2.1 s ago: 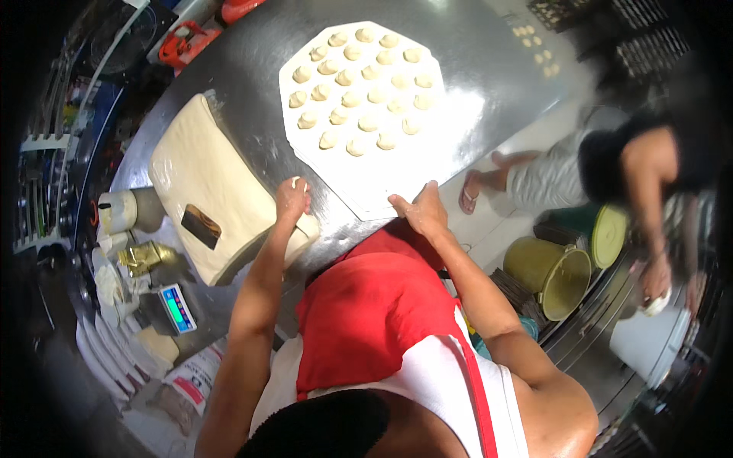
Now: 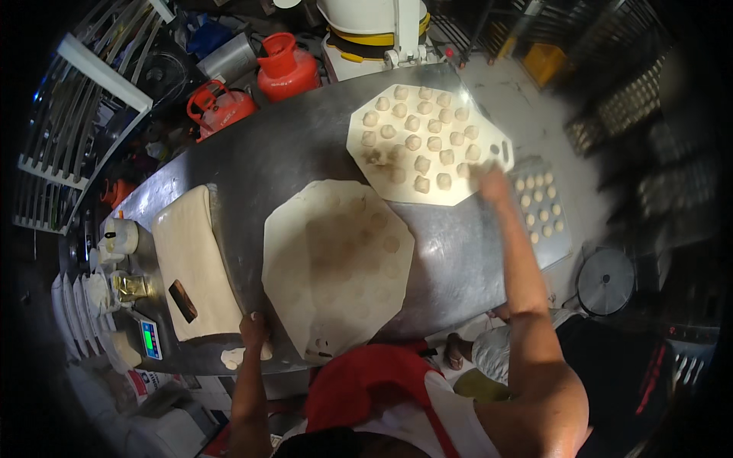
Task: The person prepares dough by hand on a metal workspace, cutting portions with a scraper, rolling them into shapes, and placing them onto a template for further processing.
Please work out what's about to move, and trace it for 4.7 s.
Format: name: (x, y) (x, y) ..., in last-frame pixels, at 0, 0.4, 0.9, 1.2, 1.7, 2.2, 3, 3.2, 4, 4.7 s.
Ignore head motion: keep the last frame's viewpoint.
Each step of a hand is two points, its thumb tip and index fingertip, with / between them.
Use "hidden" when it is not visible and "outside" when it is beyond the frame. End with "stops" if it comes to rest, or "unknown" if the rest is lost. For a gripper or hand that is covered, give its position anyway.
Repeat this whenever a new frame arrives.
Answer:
white octagonal tray full of dough balls: (424, 144) (442, 111) stops
white octagonal dimpled template tray: (338, 266) (338, 266) (338, 266) (331, 263) (330, 283) (315, 289) stops
long strip of dough: (238, 356) (238, 353) (240, 351) (241, 350) (261, 330) (230, 340) (270, 310) (269, 311) (265, 312) (260, 313)
small dough ball: hidden hidden hidden hidden hidden hidden (276, 283) (284, 238) stops
small dough ball: hidden hidden hidden hidden hidden hidden hidden hidden (252, 293) (305, 226)
left hand: (263, 316)/(260, 322) (257, 315)/(259, 326) (255, 307)/(259, 316) (257, 308)/(261, 318) (254, 306)/(261, 307) (237, 331)/(238, 313) (277, 303)/(275, 287) (269, 307)/(262, 285) (273, 299)/(277, 295) (268, 296)/(265, 275)
right hand: (472, 165)/(490, 167) (451, 166)/(486, 147) (400, 190)/(425, 168) (321, 194)/(335, 171) (292, 237)/(302, 216) (222, 333)/(224, 323) (262, 288)/(271, 283) (283, 245)/(292, 240) (241, 299)/(252, 297) (265, 290)/(268, 280)

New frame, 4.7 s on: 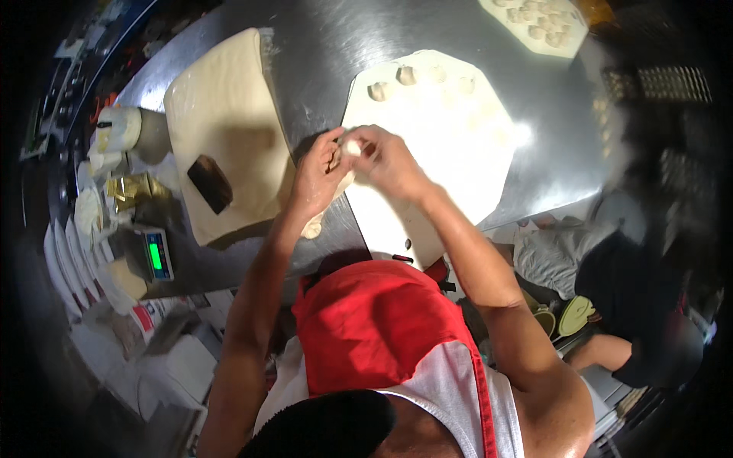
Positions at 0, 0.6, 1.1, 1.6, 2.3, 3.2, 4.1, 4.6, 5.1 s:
long strip of dough: (336, 187) (340, 171) (344, 159) (328, 202) hidden (228, 252) (237, 256) (215, 262) (319, 219)
small dough ball: (353, 148) (361, 136) (437, 68) stops
small dough ball: hidden hidden hidden (349, 162) hidden (155, 231) (145, 266) (407, 121) (414, 101)
left hand: (353, 161)/(345, 134) (368, 161)/(362, 155) (353, 159)/(347, 136) (355, 177)/(356, 178) (230, 219)/(231, 218) (209, 244)/(218, 244) (226, 249)/(232, 247) (209, 253)/(214, 247) (321, 196)/(313, 156)
right hand: (357, 147)/(358, 136) (348, 135)/(364, 143) (438, 73)/(439, 68) (347, 154)/(358, 145) (194, 257)/(195, 254) (175, 235)/(183, 225) (150, 267)/(141, 258) (390, 123)/(389, 106) (312, 195)/(317, 177)

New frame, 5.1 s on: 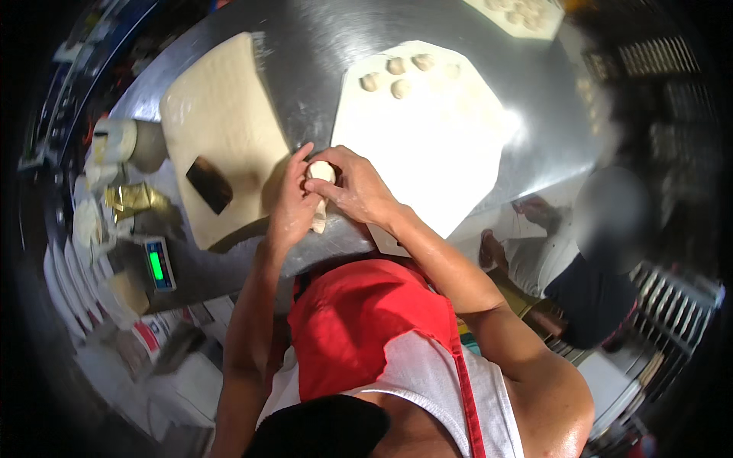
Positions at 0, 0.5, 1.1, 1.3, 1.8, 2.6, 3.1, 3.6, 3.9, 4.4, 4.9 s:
long strip of dough: (320, 208) (338, 194) (358, 180) (358, 184) (367, 175) (382, 162) (355, 182) (345, 189) (339, 192) (331, 198) (335, 189)
small dough ball: (322, 172) (368, 176) (433, 87) stops
small dough ball: hidden hidden hidden (374, 149) (407, 140) (450, 70) stops
small dough ball: hidden hidden hidden hidden hidden hidden (367, 169) (376, 191) (358, 169) (358, 121) (360, 111)
left hand: (320, 185)/(310, 147) (354, 200)/(352, 193) (366, 160)/(366, 133) (369, 164)/(365, 137) (398, 164)/(391, 157) (390, 170)/(387, 149) (361, 186)/(364, 175) (363, 209)/(356, 207) (359, 185)/(358, 176) (334, 193)/(324, 166) (360, 189)/(357, 182)
right hand: (312, 183)/(316, 166) (343, 174)/(360, 171) (435, 90)/(439, 82) (379, 143)/(383, 135) (387, 139)/(399, 145) (441, 93)/(436, 83) (358, 181)/(362, 169) (347, 194)/(366, 191) (332, 183)/(341, 177) (342, 135)/(344, 120) (344, 173)/(364, 169)

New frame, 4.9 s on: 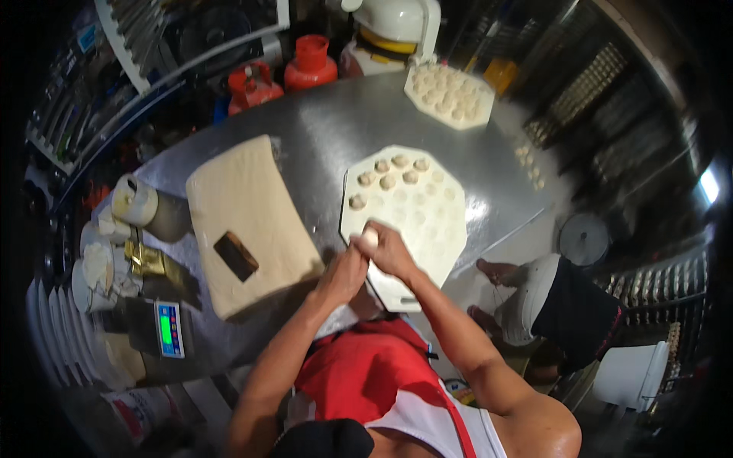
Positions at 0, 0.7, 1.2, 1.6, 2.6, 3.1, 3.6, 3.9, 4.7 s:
wooden-handled dough scraper: (236, 255) (236, 255) (236, 255) (236, 255) (235, 252) (232, 318) (226, 267) (233, 259) (233, 259)
long strip of dough: (340, 263) (344, 253) (347, 246) (349, 239) (225, 320) (227, 328) (221, 327) (258, 288) hidden
small dough ball: (370, 237) (368, 200) stops
small dough ball: hidden hidden (362, 235) (362, 229) (390, 197) stops
left hand: (362, 254)/(359, 252) (349, 257)/(335, 233) (356, 250)/(349, 255) (358, 249)/(347, 244) (230, 311)/(223, 313) (230, 323)/(228, 328) (208, 321)/(212, 318) (263, 295)/(247, 277) (352, 265)/(347, 261)
right hand: (353, 238)/(365, 238) (366, 213)/(372, 200) (347, 235)/(361, 232) (362, 234)/(361, 228) (239, 264)/(243, 240) (247, 324)/(243, 311) (231, 274)/(228, 256) (257, 294)/(249, 283) (334, 249)/(337, 246)

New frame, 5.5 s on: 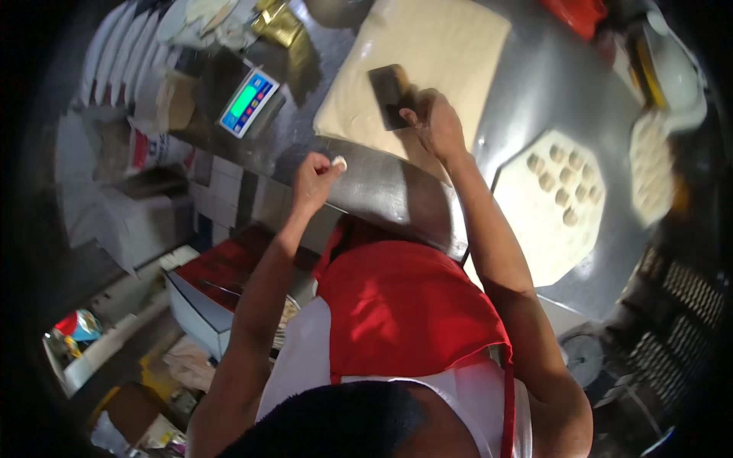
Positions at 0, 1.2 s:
wooden-handled dough scraper: (393, 96) (399, 148)
long strip of dough: (339, 164) (329, 142)
left hand: (340, 168)/(325, 170) (339, 143)/(331, 141)
right hand: (406, 114)/(421, 104) (431, 159)/(404, 136)

